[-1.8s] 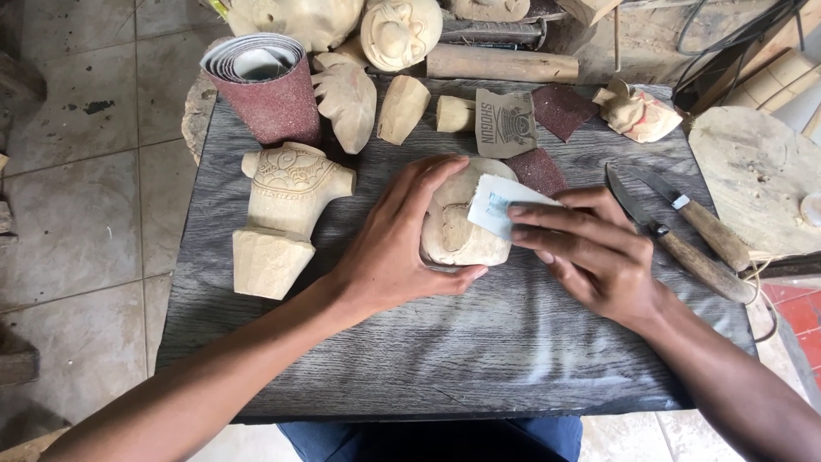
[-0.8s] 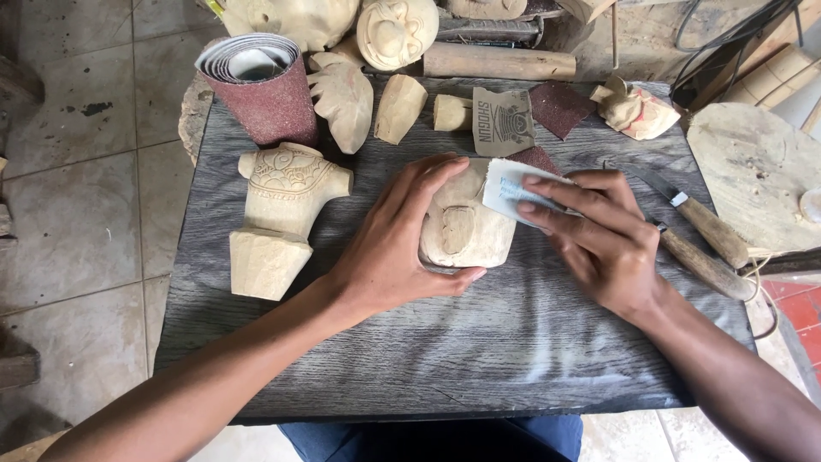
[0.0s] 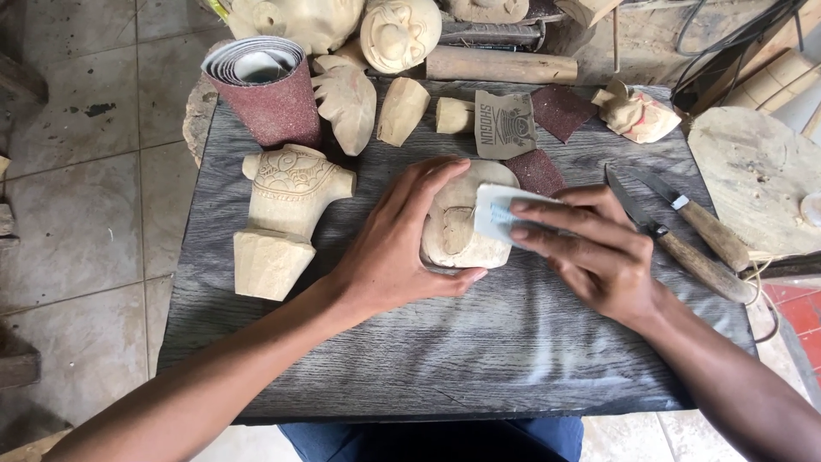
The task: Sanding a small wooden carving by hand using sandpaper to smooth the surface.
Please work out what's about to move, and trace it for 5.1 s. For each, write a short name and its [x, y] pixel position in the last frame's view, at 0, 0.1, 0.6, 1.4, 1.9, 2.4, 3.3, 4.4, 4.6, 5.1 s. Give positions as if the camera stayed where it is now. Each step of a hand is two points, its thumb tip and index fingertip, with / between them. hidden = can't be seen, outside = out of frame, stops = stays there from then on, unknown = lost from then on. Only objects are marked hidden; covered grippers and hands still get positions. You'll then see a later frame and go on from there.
white-backed sandpaper piece with blue print: [505, 214] [504, 218] [493, 232] [518, 183] [517, 194] [513, 199] [505, 215] [505, 222] [503, 220] [494, 239]
left hand: [477, 276]/[463, 165] [475, 276]/[463, 162] [477, 274]/[461, 161] [472, 268]/[454, 156] [475, 270]/[450, 154] [476, 267]/[438, 152] [476, 277]/[436, 168] [467, 277]/[446, 162] stops
right hand: [532, 246]/[519, 237] [530, 253]/[517, 240] [515, 273]/[507, 257] [544, 219]/[531, 203] [541, 225]/[532, 215] [536, 230]/[529, 217] [533, 250]/[519, 236] [530, 254]/[520, 237] [531, 246]/[524, 233] [523, 271]/[515, 257]

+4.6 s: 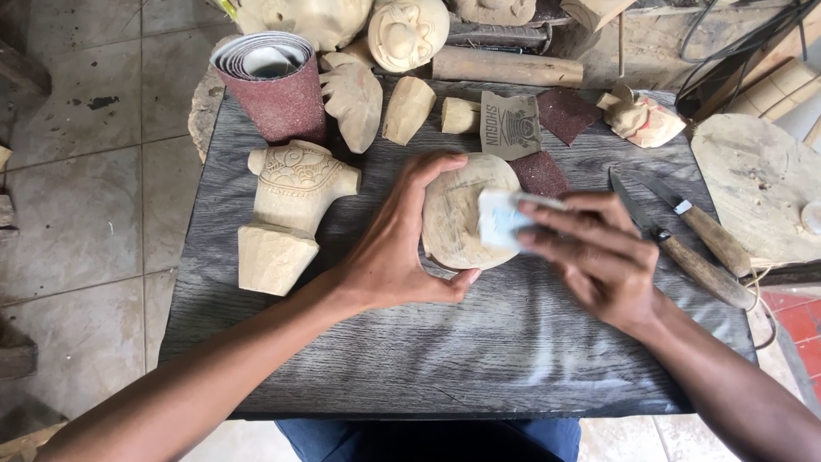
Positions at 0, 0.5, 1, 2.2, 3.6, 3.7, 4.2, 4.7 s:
white-backed sandpaper piece with blue print: [511, 221] [501, 239] [506, 232] [506, 232] [527, 209] [515, 226] [517, 219] [522, 211]
left hand: [472, 280]/[455, 160] [480, 269]/[453, 156] [474, 265]/[453, 151] [473, 262]/[456, 149] [490, 267]/[456, 150] stops
right hand: [538, 247]/[531, 234] [529, 272]/[522, 258] [534, 264]/[524, 248] [539, 268]/[520, 246] [545, 246]/[541, 227] [535, 260]/[533, 243] [538, 255]/[535, 236] [543, 244]/[539, 227]

